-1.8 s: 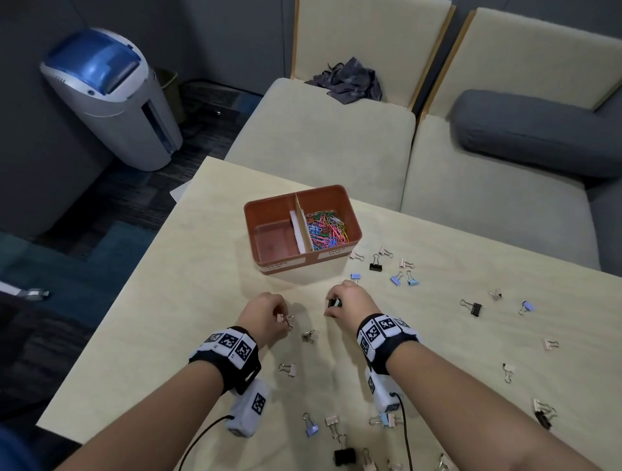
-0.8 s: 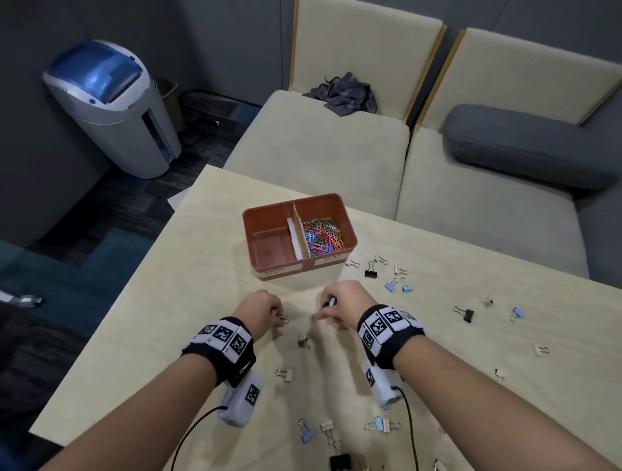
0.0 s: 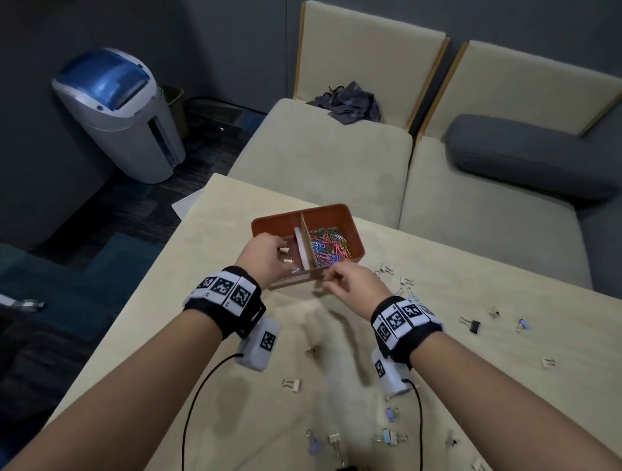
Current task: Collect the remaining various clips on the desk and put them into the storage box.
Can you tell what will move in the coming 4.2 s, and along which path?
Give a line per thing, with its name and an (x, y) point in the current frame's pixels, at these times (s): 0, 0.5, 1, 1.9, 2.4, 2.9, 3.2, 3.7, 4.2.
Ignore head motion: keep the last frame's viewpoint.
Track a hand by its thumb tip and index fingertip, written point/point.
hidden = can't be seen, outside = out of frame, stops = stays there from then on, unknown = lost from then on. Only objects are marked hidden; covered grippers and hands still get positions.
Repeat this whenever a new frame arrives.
left hand: (296, 266)/(287, 245) (327, 360)/(322, 335) (312, 350)/(308, 341) (296, 383)/(297, 374) (303, 343)/(301, 343) (308, 314)/(302, 326) (312, 318)/(303, 329) (324, 322)/(315, 330) (317, 319)/(309, 328)
right hand: (323, 283)/(325, 283) (371, 316)/(372, 293) (355, 306)/(354, 300) (359, 348)/(360, 347) (366, 305)/(356, 310) (352, 277)/(358, 266) (353, 282)/(358, 279) (375, 291)/(381, 283) (374, 278)/(379, 277)

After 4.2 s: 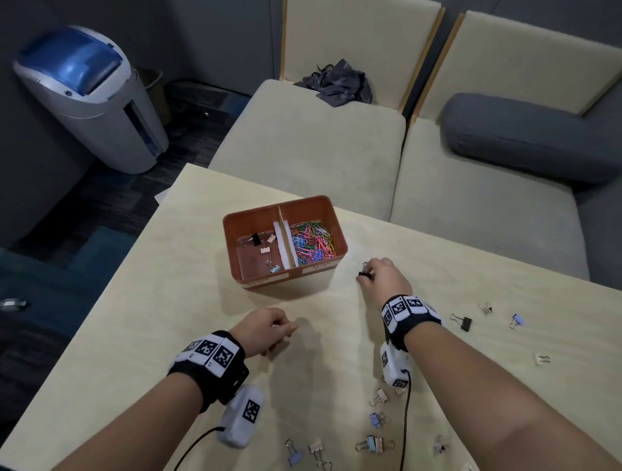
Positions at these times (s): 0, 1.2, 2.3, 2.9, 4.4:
blue binder clip: (294, 454) (294, 454) (299, 443) hidden hidden
left hand: (297, 323)/(287, 334) (273, 336)/(274, 328) (302, 454)/(302, 437) (308, 422)/(317, 430) (327, 424)/(313, 425)
right hand: (360, 276)/(365, 274) (337, 336)/(335, 324) (361, 453)/(365, 446) (393, 449)/(391, 450) (375, 421)/(389, 416)

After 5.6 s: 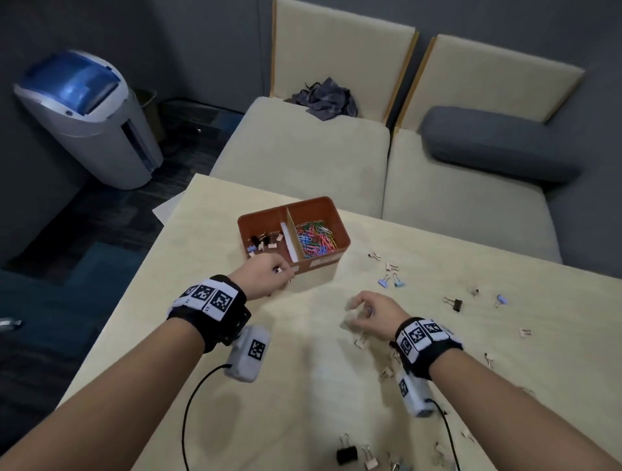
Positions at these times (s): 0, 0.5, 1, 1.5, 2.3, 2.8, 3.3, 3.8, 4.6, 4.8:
pale pink binder clip: (278, 270) (287, 307) (257, 250) hidden hidden hidden hidden hidden hidden hidden
large black binder clip: (346, 454) (346, 454) (346, 454) (346, 454) (346, 454) (341, 435) (360, 430) (325, 400) (269, 353) (269, 353)
pale pink binder clip: (370, 459) (370, 459) (370, 459) (370, 459) (370, 459) (370, 459) (375, 462) (364, 450) (281, 266) hidden
pale pink binder clip: (393, 463) (393, 463) (393, 463) (393, 463) (393, 463) (394, 467) (407, 464) (416, 453) (306, 270) hidden
left hand: (292, 269)/(288, 279) (301, 305)/(296, 314) (265, 252)/(267, 257) (259, 242)/(271, 234) outside/(360, 432) (343, 445)/(347, 439) (389, 461)/(377, 449) (373, 466)/(369, 446) (282, 263)/(279, 267) (273, 233)/(269, 235)
right hand: (346, 322)/(351, 312) (356, 352)/(364, 341) (314, 269)/(318, 267) (301, 240)/(290, 235) outside/(388, 449) (397, 467)/(396, 455) (409, 467)/(414, 465) outside/(407, 451) (310, 276)/(306, 273) (291, 238)/(290, 236)

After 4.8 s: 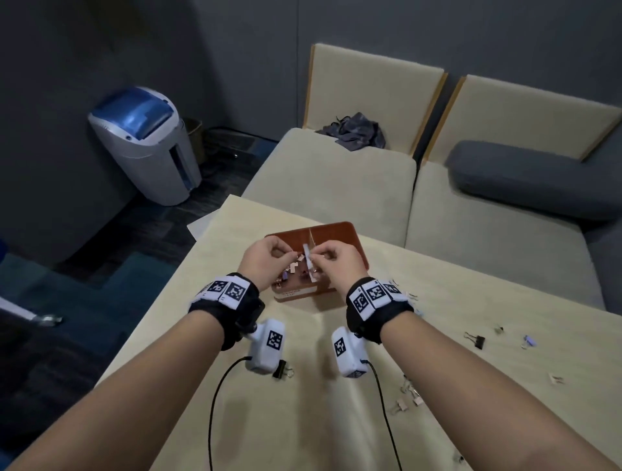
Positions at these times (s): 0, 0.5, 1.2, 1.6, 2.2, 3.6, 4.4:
large black binder clip: (280, 369) (280, 369) (300, 377) (316, 377) (323, 376) (330, 341) hidden
black binder clip: (407, 377) (405, 381) (401, 387) (404, 393) (378, 392) hidden hidden
pale pink binder clip: (417, 399) hidden hidden hidden (396, 397) (381, 360) hidden
pale pink binder clip: (399, 406) (397, 405) (394, 404) (391, 405) (391, 406) (374, 363) hidden
left hand: (295, 253)/(291, 254) (295, 343)/(277, 332) (306, 386)/(298, 369) (323, 390)/(314, 372) (329, 389)/(322, 370) (342, 352)/(333, 340) (305, 263)/(305, 271)
right hand: (312, 258)/(311, 257) (327, 286)/(329, 292) (389, 414)/(397, 380) (388, 412)/(398, 384) (392, 410)/(399, 398) (382, 366)/(384, 365) (336, 273)/(336, 271)

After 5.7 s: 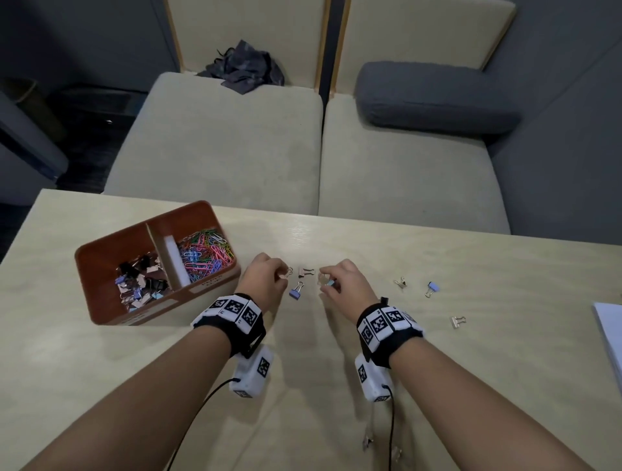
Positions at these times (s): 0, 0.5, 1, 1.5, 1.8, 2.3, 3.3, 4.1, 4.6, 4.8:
pale pink binder clip: (308, 272) (304, 276) (339, 295) (308, 305) (213, 299) hidden hidden hidden hidden hidden
blue binder clip: (295, 292) (294, 291) (301, 294) (272, 311) (130, 315) hidden hidden hidden hidden hidden
black binder clip: (383, 302) (383, 302) (383, 302) (383, 302) (383, 302) (383, 302) (383, 303) (399, 288) (396, 285) (393, 292)
blue binder clip: (432, 287) (432, 287) (432, 287) (432, 287) (432, 287) (432, 287) (435, 292) (447, 297) (450, 314) (451, 322)
left hand: (283, 277)/(286, 269) (298, 295)/(290, 290) (301, 300)/(294, 297) (276, 318)/(256, 317) (144, 321)/(108, 323) (119, 283)/(116, 273) (389, 317)/(389, 299) (399, 292)/(406, 274) (400, 289)/(398, 280) (393, 295)/(395, 293)
right hand: (325, 286)/(320, 271) (302, 277)/(297, 271) (338, 298)/(334, 294) (300, 315)/(300, 306) (209, 306)/(208, 304) (151, 274)/(152, 268) (436, 302)/(430, 281) (437, 302)/(433, 299) (455, 322)/(456, 305) (453, 329)/(458, 319)

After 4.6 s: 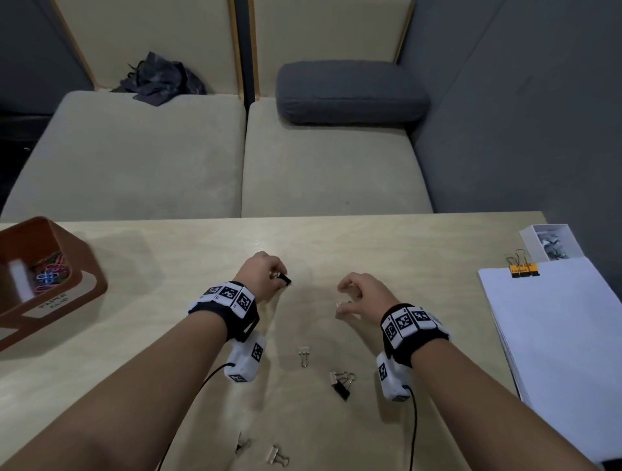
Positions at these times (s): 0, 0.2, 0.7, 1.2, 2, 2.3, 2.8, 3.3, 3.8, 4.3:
blue binder clip: (330, 300) (330, 307) (332, 326) hidden hidden hidden hidden hidden hidden hidden
pale pink binder clip: (341, 308) (341, 307) (321, 326) hidden hidden hidden hidden hidden hidden hidden
pale pink binder clip: (341, 378) (341, 378) (341, 378) (321, 372) (289, 364) (272, 357) hidden hidden hidden hidden
left hand: (282, 282)/(283, 274) (275, 289)/(275, 287) (238, 325)/(249, 321) (239, 360)/(220, 385) (240, 436)/(225, 430) (206, 407)/(195, 419) outside outside outside (126, 402)/(133, 379)
right hand: (336, 307)/(340, 291) (337, 315)/(340, 303) (314, 334)/(310, 325) (299, 359)/(309, 346) (279, 376)/(292, 370) (257, 369)/(270, 369) (84, 348)/(83, 349) outside outside (250, 423)/(255, 389)

